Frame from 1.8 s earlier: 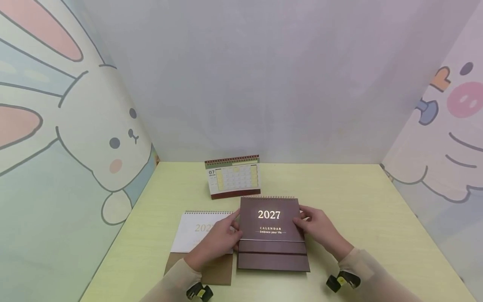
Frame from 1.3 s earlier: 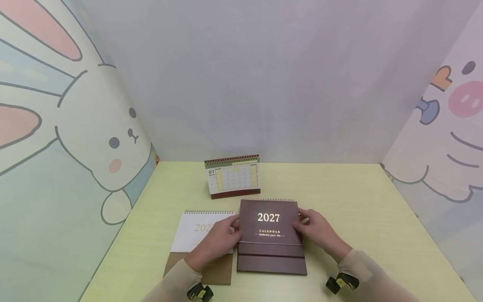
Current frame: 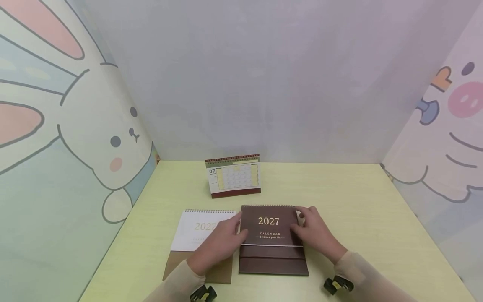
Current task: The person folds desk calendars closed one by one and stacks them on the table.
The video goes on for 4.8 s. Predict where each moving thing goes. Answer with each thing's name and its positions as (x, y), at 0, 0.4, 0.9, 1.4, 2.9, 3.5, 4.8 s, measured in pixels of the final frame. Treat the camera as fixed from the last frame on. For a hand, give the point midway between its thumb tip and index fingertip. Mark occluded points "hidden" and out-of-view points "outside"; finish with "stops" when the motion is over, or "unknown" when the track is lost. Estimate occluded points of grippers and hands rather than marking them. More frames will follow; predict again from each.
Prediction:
left hand: (248, 221) (259, 221) (268, 227) unknown
right hand: (293, 219) (280, 218) (273, 227) (271, 232) unknown

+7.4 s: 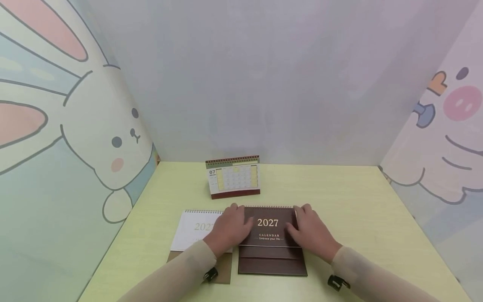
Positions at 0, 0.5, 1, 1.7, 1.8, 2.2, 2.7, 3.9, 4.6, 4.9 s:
brown 2027 desk calendar: (270, 240) (270, 240) (271, 240) (271, 239) (271, 238) (271, 235) (272, 232) (260, 232) (250, 232) (247, 232)
left hand: (247, 218) (245, 225) (245, 226) (245, 224) (245, 222) (246, 217) (245, 213) (234, 210) (227, 209) (224, 209)
right hand: (292, 219) (294, 228) (293, 228) (295, 224) (296, 223) (298, 219) (300, 215) (287, 215) (277, 214) (274, 216)

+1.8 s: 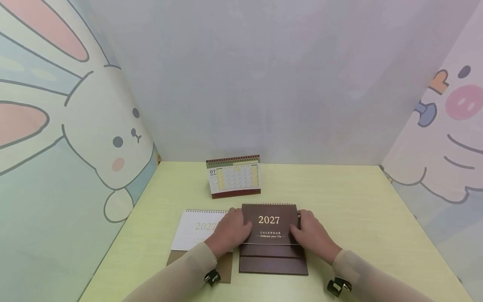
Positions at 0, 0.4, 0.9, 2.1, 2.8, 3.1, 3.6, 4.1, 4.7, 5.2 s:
brown 2027 desk calendar: (272, 237) (272, 235) (273, 232) (260, 231) (250, 232) (247, 231) (241, 232) (233, 232) (221, 232) (215, 236)
left hand: (246, 222) (247, 216) (245, 212) (234, 209) (227, 208) (225, 209) (218, 210) (211, 211) (197, 212) (192, 218)
right hand: (296, 222) (299, 218) (300, 214) (287, 215) (277, 214) (274, 215) (267, 215) (257, 216) (240, 217) (233, 223)

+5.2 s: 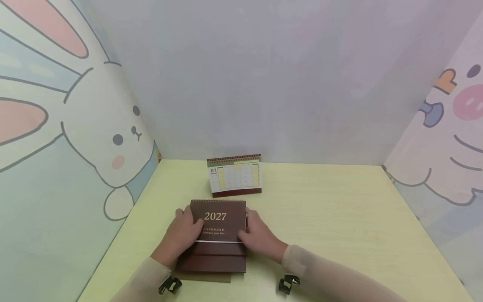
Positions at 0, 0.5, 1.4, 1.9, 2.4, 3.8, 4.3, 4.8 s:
brown 2027 desk calendar: (215, 236) (212, 239) (207, 241) (204, 241) stops
left hand: (192, 217) (189, 220) (184, 224) (182, 224) (182, 224) (182, 228) (181, 224) (187, 188)
right hand: (234, 223) (233, 229) (230, 230) (227, 230) (227, 230) (231, 230) (234, 228) (262, 198)

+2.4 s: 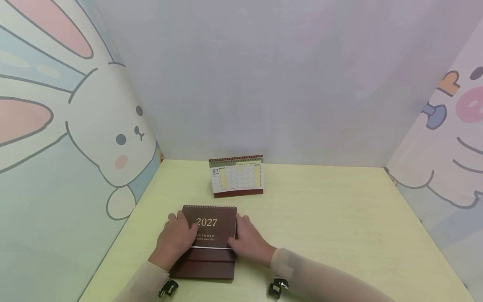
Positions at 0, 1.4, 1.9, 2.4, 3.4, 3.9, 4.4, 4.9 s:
left hand: (183, 224) (184, 228) (183, 224) (189, 188) (214, 164) unknown
right hand: (228, 231) (233, 231) (236, 228) (264, 199) (261, 168) stops

